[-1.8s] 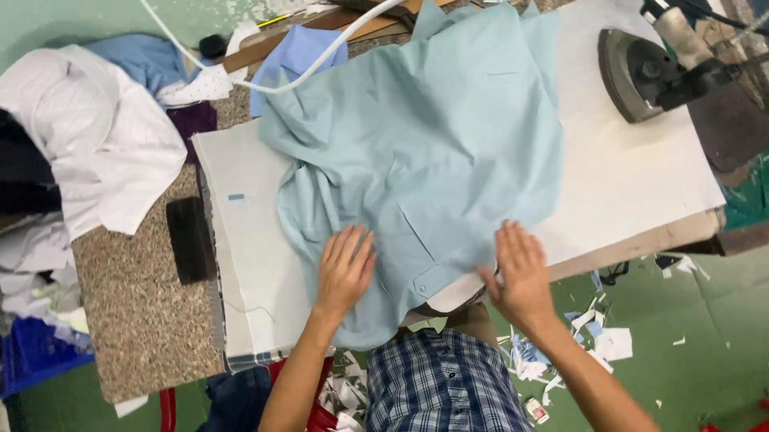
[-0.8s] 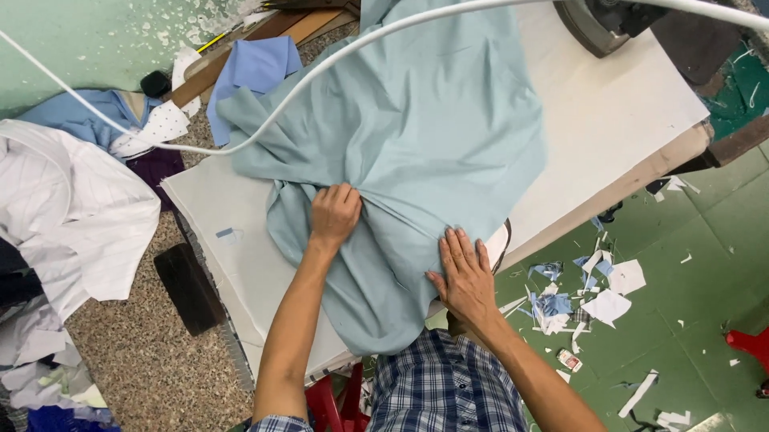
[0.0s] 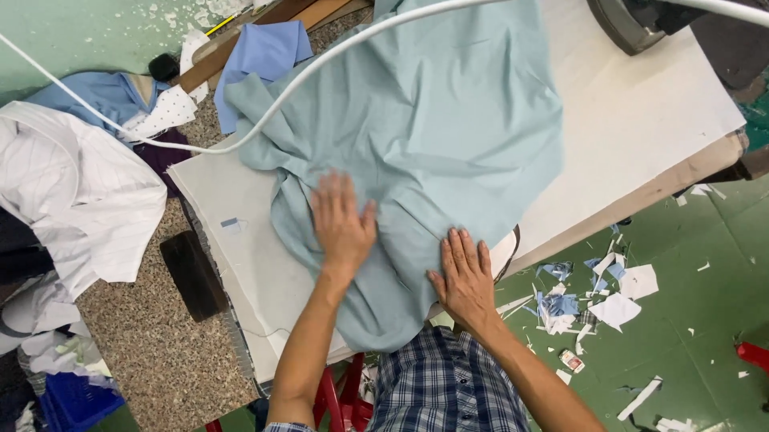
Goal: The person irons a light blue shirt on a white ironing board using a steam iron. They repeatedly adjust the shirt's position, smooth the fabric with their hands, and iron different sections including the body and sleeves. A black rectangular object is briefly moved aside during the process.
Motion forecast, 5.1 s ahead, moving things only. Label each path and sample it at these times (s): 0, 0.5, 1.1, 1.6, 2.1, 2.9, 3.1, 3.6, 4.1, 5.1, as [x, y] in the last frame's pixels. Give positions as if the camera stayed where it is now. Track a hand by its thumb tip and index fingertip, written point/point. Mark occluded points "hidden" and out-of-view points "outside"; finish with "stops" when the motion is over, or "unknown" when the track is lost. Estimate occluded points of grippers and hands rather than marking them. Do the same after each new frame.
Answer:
light blue-green shirt: [411, 156] [411, 152] [412, 147] [412, 147] [399, 150] [381, 152] [383, 156] [389, 164] [401, 154] [424, 141]
steam iron: [639, 18] [639, 18] outside [646, 32] [605, 185] [410, 207] [419, 216] [437, 226] [487, 239] [666, 85]
left hand: [374, 206]/[350, 182] [431, 225]/[415, 191] [530, 278]/[497, 242] [545, 255]/[512, 217] [402, 225]/[383, 192] [412, 254]/[356, 187] [414, 256]/[357, 187] [414, 260]/[375, 191] [414, 259]/[384, 193] [520, 271]/[478, 240]
right hand: [428, 270]/[440, 240] [450, 236]/[466, 205] [674, 13]/outside outside/[649, 2] [607, 165]/[623, 130] [394, 191]/[419, 183] [407, 204]/[433, 197] [420, 217]/[446, 211] [469, 248]/[488, 237] [685, 121]/[713, 63]

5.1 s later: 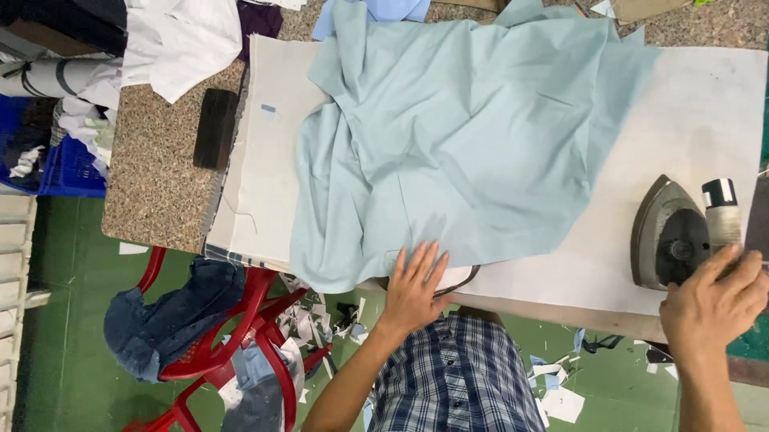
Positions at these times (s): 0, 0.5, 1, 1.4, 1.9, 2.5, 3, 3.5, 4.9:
light blue-green shirt: [457, 144] [446, 145] [453, 151] [461, 145] [459, 152] [427, 138] [434, 145] [458, 149] [418, 135]
steam iron: [685, 240] [682, 245] [682, 245] [682, 245] [680, 245] [440, 209] [467, 251] [694, 259] [693, 267]
left hand: [455, 296]/[442, 251] [352, 276]/[356, 260] [375, 301]/[374, 280] [429, 255]/[414, 215] [420, 229]/[407, 191] [433, 298]/[405, 266] [431, 298]/[403, 267] [469, 278]/[463, 257] [285, 301]/[274, 296]
right hand: [679, 281]/[731, 244] [527, 236]/[516, 217] [559, 267]/[548, 238] [436, 265]/[445, 231] [698, 231]/[721, 228] [434, 218]/[465, 202] [460, 242]/[485, 231] [707, 221]/[740, 232] [459, 225]/[484, 194]

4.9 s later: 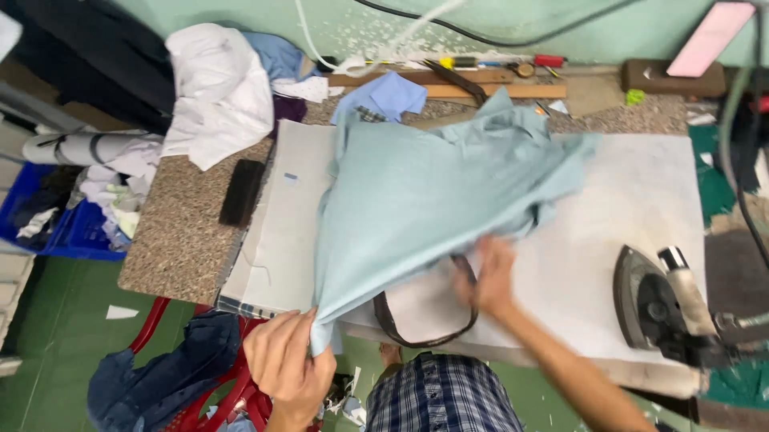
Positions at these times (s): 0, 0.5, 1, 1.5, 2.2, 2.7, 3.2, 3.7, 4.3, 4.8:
light blue-green shirt: [427, 192] [386, 217] [345, 161] [359, 182] [382, 224] [390, 220] [404, 220] [402, 216] [389, 215] [372, 215]
steam iron: [663, 306] [663, 306] [663, 306] [663, 306] [663, 306] [663, 306] [663, 306] [661, 296] [617, 310] [465, 281]
left hand: [325, 318]/[316, 313] [197, 357]/[202, 340] [128, 176]/[139, 176] [212, 314]/[218, 308] [314, 368]/[314, 342] [420, 290]/[426, 261] [416, 255]/[416, 229] [498, 351]/[486, 310] [425, 256]/[431, 229] [384, 309]/[380, 264]
right hand: [458, 273]/[478, 244] [517, 219]/[525, 211] [541, 48]/[535, 36] [537, 179]/[518, 179] [563, 280]/[542, 253] [421, 337]/[425, 302] [455, 335]/[458, 308] [675, 349]/[708, 308] [624, 305]/[656, 295] [477, 271]/[505, 257]

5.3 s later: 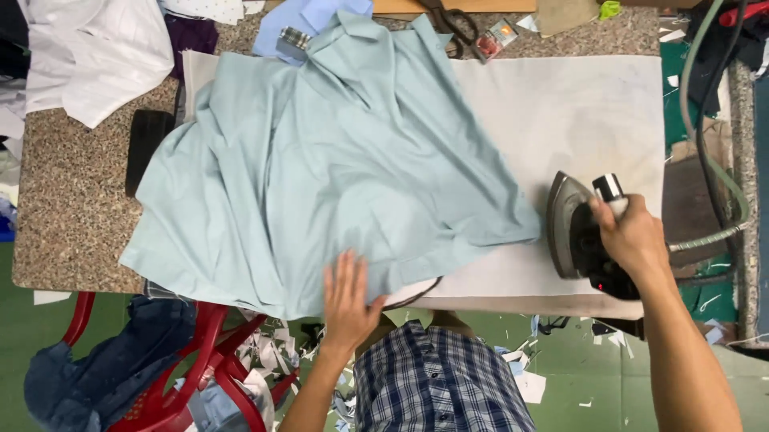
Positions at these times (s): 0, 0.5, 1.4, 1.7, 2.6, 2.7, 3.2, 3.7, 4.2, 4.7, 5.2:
light blue-green shirt: [330, 174] [330, 174] [318, 116] [342, 165] [362, 176] [360, 177] [362, 174] [360, 178] [360, 181] [351, 170] [339, 172]
steam iron: [591, 234] [603, 218] [600, 220] [600, 220] [600, 220] [600, 220] [600, 220] [600, 220] [600, 220] [597, 221] [423, 283]
left hand: [388, 294]/[365, 255] [376, 313]/[346, 289] [145, 259]/[144, 244] [247, 331]/[254, 320] [361, 206]/[354, 196] [363, 204]/[354, 194] [356, 264]/[365, 255] [354, 213]/[375, 193] [344, 231]/[355, 191] [388, 305]/[392, 263] [347, 232]/[362, 197]
right hand: [595, 197]/[619, 213] [603, 244]/[636, 206] [486, 119]/[459, 106] [500, 221]/[468, 203] [364, 283]/[387, 255] [366, 283]/[389, 255] [360, 281]/[383, 252] [366, 276]/[383, 249] [551, 244]/[567, 229] [605, 208]/[617, 187] [429, 280]/[458, 266]

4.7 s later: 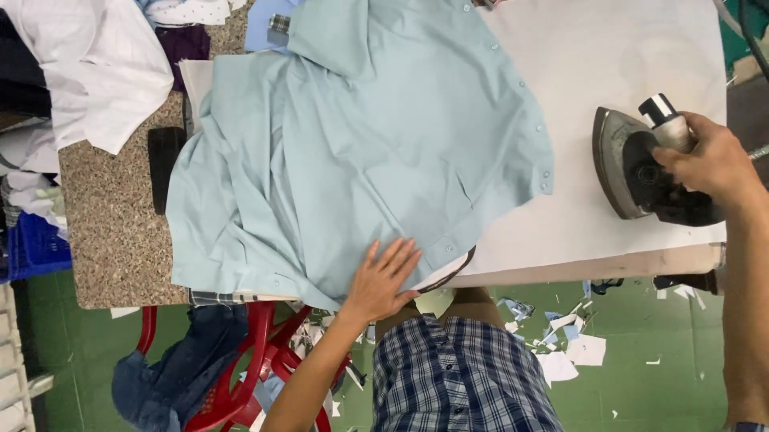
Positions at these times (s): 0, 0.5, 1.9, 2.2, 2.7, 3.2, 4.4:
light blue-green shirt: [361, 156] [349, 159] [327, 162] [333, 164] [356, 170] [381, 150] [392, 152]
steam iron: [649, 168] [449, 267] [454, 194] [379, 237] [384, 237] [406, 227] [416, 206]
left hand: [419, 291]/[418, 247] [366, 221]/[376, 183] [365, 265]/[325, 259] [440, 264]/[372, 318] [447, 230]/[383, 273] [469, 235]/[403, 273] [471, 235]/[403, 273]
right hand: [657, 152]/[671, 125] [454, 263]/[486, 243] [442, 224]/[442, 189] [359, 262]/[360, 238] [356, 267]/[353, 233] [389, 255]/[387, 229] [399, 232]/[398, 205]

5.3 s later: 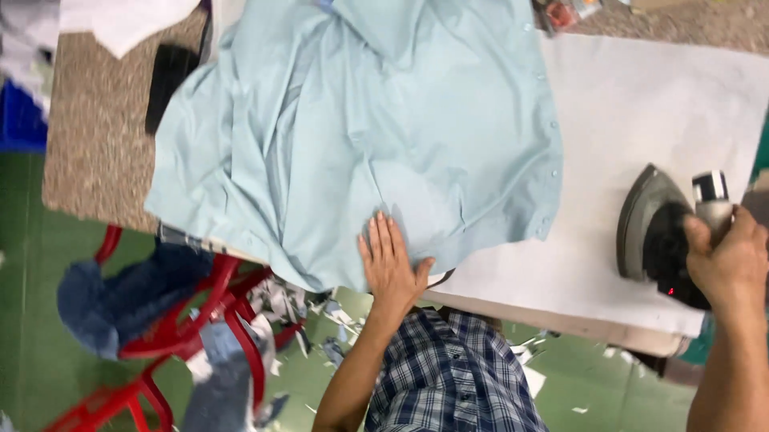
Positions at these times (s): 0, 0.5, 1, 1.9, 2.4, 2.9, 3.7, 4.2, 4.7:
light blue-green shirt: [367, 138] [358, 139] [367, 143] [376, 171] [380, 161] [361, 170] [343, 165] [364, 166] [393, 171]
steam iron: [670, 238] [672, 240] [672, 240] [672, 240] [668, 232] [607, 238] [362, 210] [433, 221] [693, 215]
left hand: [430, 256]/[385, 217] [351, 293]/[329, 265] [302, 274]/[302, 260] [335, 337]/[305, 295] [511, 307]/[503, 255] [367, 267]/[328, 241] [405, 278]/[334, 251] [408, 279]/[338, 251] [407, 264]/[363, 230]
right hand: [687, 225]/[737, 211] [497, 265]/[505, 244] [543, 249]/[530, 232] [580, 284]/[560, 261] [674, 252]/[719, 216] [609, 230]/[643, 203] [319, 221]/[342, 199] [401, 228]/[425, 213] [709, 171]/[735, 188]

